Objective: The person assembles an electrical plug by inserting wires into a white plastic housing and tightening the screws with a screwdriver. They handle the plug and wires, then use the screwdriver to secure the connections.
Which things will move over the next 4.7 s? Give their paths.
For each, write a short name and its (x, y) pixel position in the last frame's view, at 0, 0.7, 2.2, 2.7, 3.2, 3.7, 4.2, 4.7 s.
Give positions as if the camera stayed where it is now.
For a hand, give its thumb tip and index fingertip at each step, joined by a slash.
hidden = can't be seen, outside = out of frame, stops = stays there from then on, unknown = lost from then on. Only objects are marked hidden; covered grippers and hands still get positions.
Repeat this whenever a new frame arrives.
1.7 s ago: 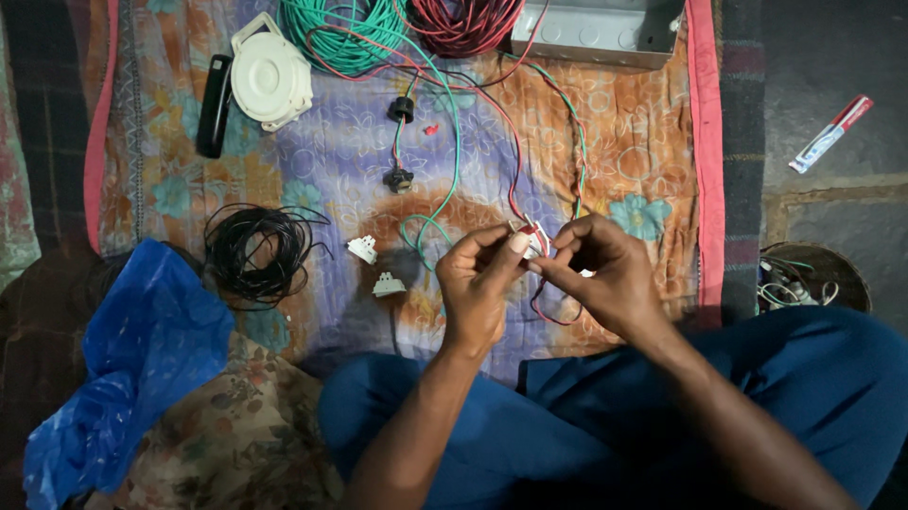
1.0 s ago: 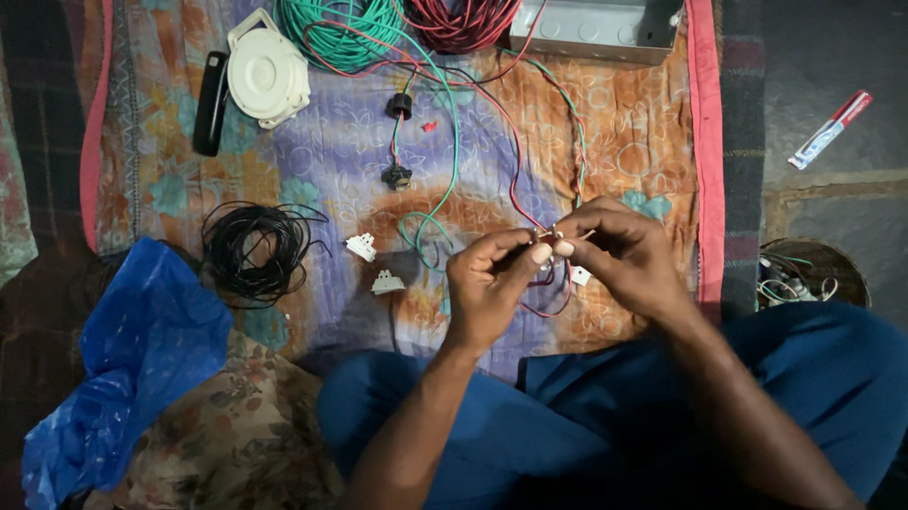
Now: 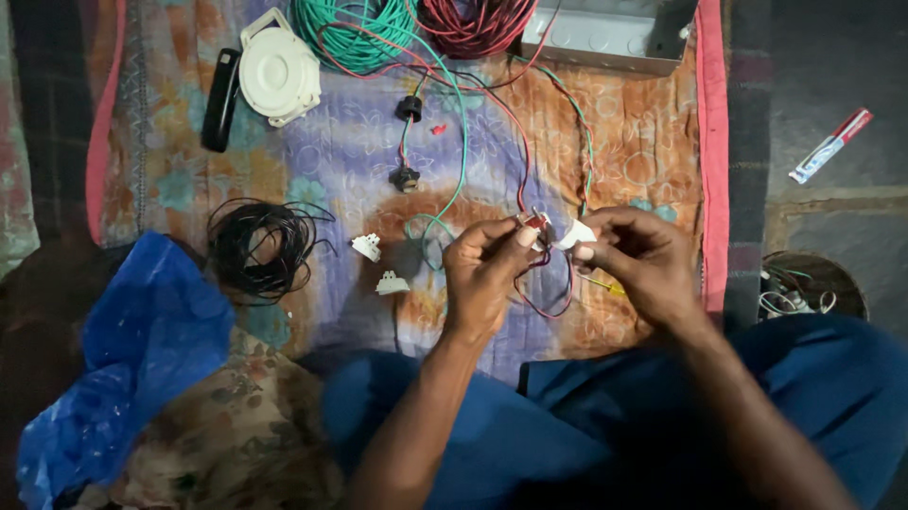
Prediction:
white two-pin plug body with red and black wires: (535, 229) (538, 235) (541, 237) (543, 233) (550, 239) stops
white plastic plug cover: (575, 235) (551, 238) stops
left hand: (525, 235)/(522, 226) (527, 238)/(523, 233) (531, 242)/(527, 238) (553, 255)/(536, 242) (557, 251)/(549, 238) (552, 249)/(540, 238) (542, 243)/(537, 229) (546, 248)/(540, 239)
right hand: (584, 248)/(584, 223) (557, 250)/(561, 226) (549, 259)/(561, 228) (560, 256)/(569, 227) (567, 261)/(574, 234) (557, 262)/(569, 223) (577, 247)/(567, 227) (568, 256)/(565, 238)

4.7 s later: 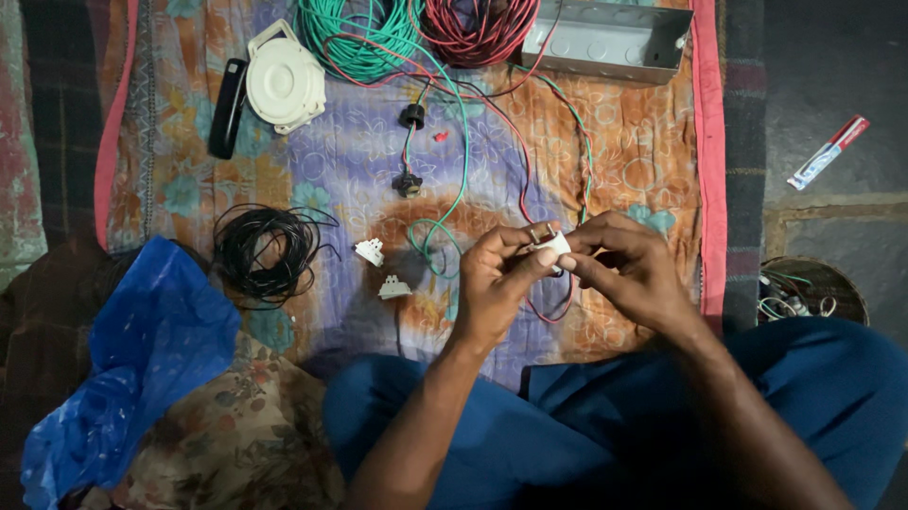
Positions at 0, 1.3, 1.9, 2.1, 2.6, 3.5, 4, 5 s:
white two-pin plug body with red and black wires: (550, 245) (558, 237) (503, 218) (499, 215) (505, 220) (549, 242) (552, 244) (559, 249)
white plastic plug cover: (553, 249) (560, 241) (504, 221) (500, 217) (507, 223) (549, 244) (552, 248) (559, 254)
left hand: (545, 254)/(540, 245) (559, 262)/(565, 243) (507, 232)/(510, 218) (501, 227)/(505, 222) (509, 230)/(511, 225) (551, 258)/(554, 247) (556, 263)/(557, 250) (560, 269)/(564, 256)
right hand: (568, 262)/(564, 244) (576, 250)/(568, 240) (558, 252)/(551, 245) (527, 292)/(518, 273) (526, 288)/(527, 278) (569, 251)/(570, 244) (570, 253)/(580, 245) (573, 258)/(580, 251)

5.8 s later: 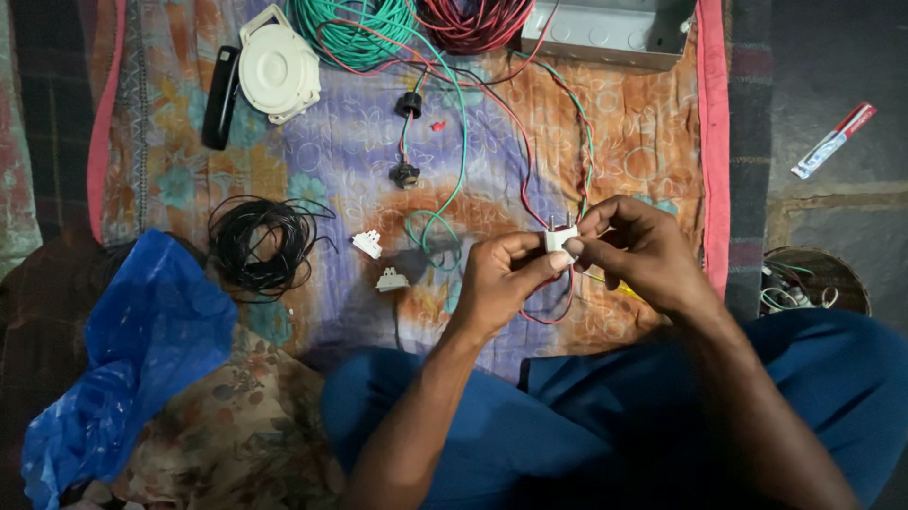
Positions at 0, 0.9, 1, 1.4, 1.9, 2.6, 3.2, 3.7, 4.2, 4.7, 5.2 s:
white two-pin plug body with red and black wires: (560, 238) (563, 240) (560, 237) (553, 231) (559, 233) (545, 229) (536, 224) (536, 226) (526, 226) (528, 241) (524, 254)
white plastic plug cover: (562, 241) (564, 244) (562, 240) (555, 234) (560, 235) (547, 232) (538, 226) (538, 229) (531, 229) (533, 244) (529, 258)
left hand: (559, 260)/(566, 244) (563, 261)/(568, 249) (561, 258)/(563, 246) (556, 253)/(554, 245) (560, 254)/(559, 243) (546, 244)/(548, 237) (536, 239)/(543, 227) (532, 239)/(539, 218) (509, 233)/(532, 215) (509, 240)/(538, 223) (506, 252)/(542, 236)
right hand: (576, 245)/(582, 232) (578, 248)/(584, 239) (575, 244)/(581, 234) (574, 243)/(577, 226) (571, 240)/(581, 218) (638, 192)/(639, 191) (568, 243)/(560, 234) (568, 245)/(573, 237) (574, 231)/(568, 224) (567, 249)/(563, 239) (560, 268)/(553, 255)

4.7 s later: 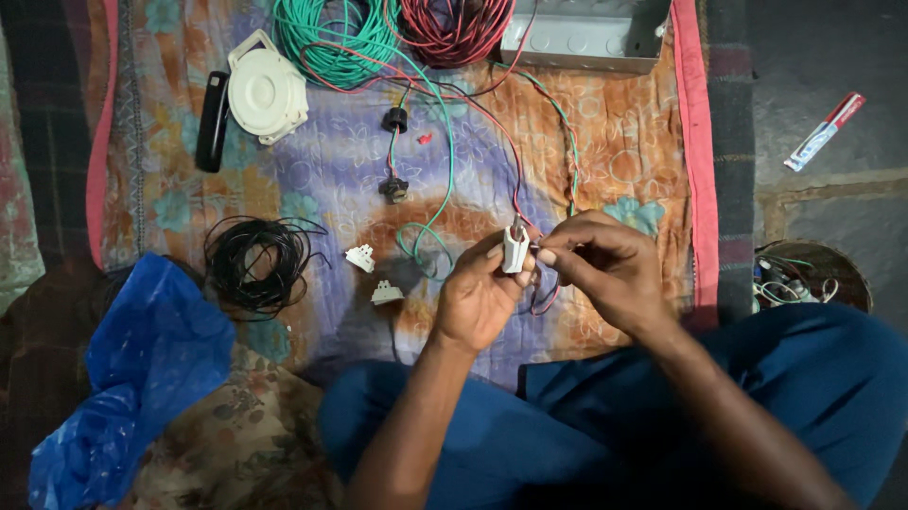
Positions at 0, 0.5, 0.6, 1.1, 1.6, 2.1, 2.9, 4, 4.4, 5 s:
white two-pin plug body with red and black wires: (514, 249) (510, 263) (510, 262) (529, 270) (545, 275) (566, 289) (539, 246) (548, 251) (540, 237) (523, 225)
white plastic plug cover: (519, 252) (515, 267) (515, 267) (535, 275) (547, 282) (566, 296) (539, 251) (548, 258) (538, 239) (523, 226)
left hand: (495, 250)/(523, 232) (492, 262)/(527, 244) (490, 263)/(526, 247) (507, 272)/(538, 253) (521, 277)/(554, 256) (541, 300)/(564, 276) (531, 259)/(531, 225) (558, 273)/(546, 240) (540, 252)/(531, 227) (506, 228)/(521, 230)
right hand: (551, 257)/(546, 247) (544, 276)/(537, 264) (544, 277)/(537, 265) (551, 279)/(546, 264) (558, 280)/(556, 270) (570, 283)/(570, 266) (566, 251)/(552, 241) (565, 243)/(558, 213) (580, 239)/(563, 214) (557, 242)/(562, 235)

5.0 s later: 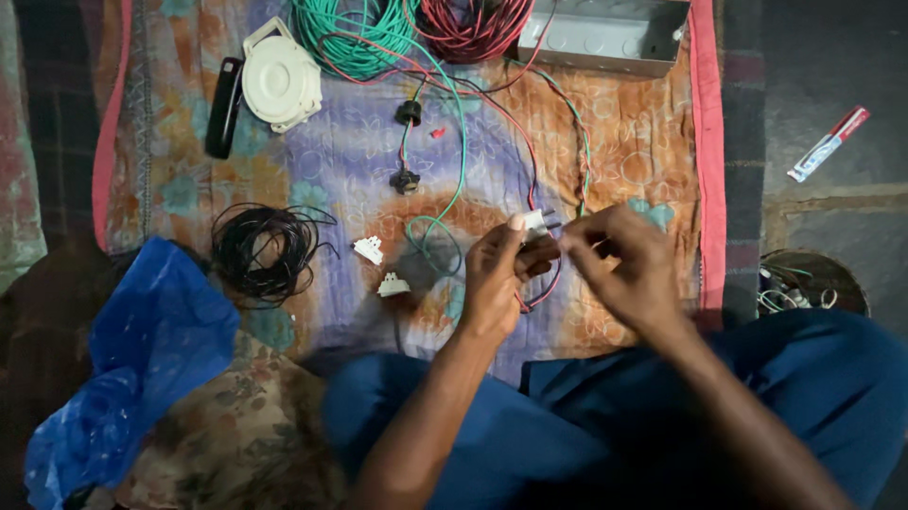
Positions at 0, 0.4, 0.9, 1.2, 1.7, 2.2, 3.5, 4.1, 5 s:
white two-pin plug body with red and black wires: (532, 224) (524, 223) (528, 224) (533, 219) (547, 226) (549, 224) (566, 249) (558, 230) (556, 236)
white plastic plug cover: (532, 225) (524, 223) (528, 224) (533, 219) (547, 226) (549, 224) (568, 249) (559, 232) (556, 239)
left hand: (515, 227)/(530, 229) (510, 225)/(522, 241) (512, 228)/(526, 234) (515, 223)/(528, 225) (531, 227)/(544, 228) (535, 231)/(543, 228) (563, 264)/(567, 261) (545, 242)/(556, 242) (544, 246)/(556, 241)
right hand: (568, 241)/(573, 234) (521, 252)/(528, 240) (551, 241)/(552, 237) (542, 243)/(545, 237) (546, 239)/(569, 212) (551, 239)/(568, 210) (586, 252)/(570, 225) (569, 253)/(564, 198) (597, 220)/(586, 185)

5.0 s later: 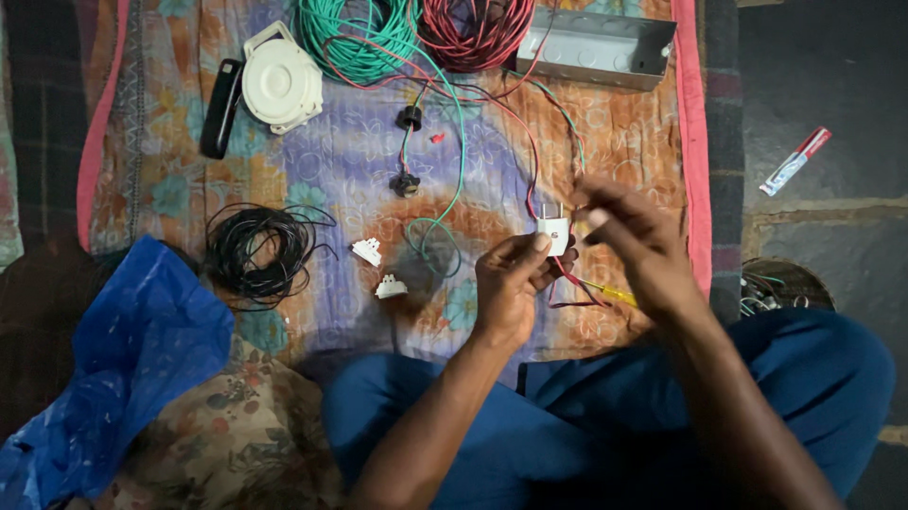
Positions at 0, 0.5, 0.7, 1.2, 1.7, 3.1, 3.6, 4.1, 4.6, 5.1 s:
white two-pin plug body with red and black wires: (552, 234) (539, 228) (540, 228) (536, 225) (529, 217) (523, 215) (519, 214) (524, 215) stops
white plastic plug cover: (552, 237) (541, 229) (541, 229) (536, 226) (529, 218) (524, 217) (520, 216) (525, 217) (526, 217) (533, 219)
yellow-handled screwdriver: (614, 293) (614, 293) (614, 293) (614, 293) hidden (607, 237) (609, 237) (615, 238) (610, 231) (611, 239)
left hand: (541, 243)/(551, 239) (529, 235)/(539, 231) (532, 234)/(542, 229) (526, 231)/(534, 227) (518, 226)/(527, 222) (520, 227)/(520, 214) (516, 224)/(517, 214) (522, 227)/(521, 217) (525, 231)/(519, 211) (532, 236)/(522, 216)
right hand: (593, 217)/(583, 185) (594, 362)/(575, 348) (592, 367)/(575, 349) (596, 394)/(581, 366) (600, 300)/(594, 274) (587, 264)/(582, 233) (590, 266)/(586, 235) (591, 265)/(586, 234) (596, 266)/(591, 232) (585, 264)/(584, 240)

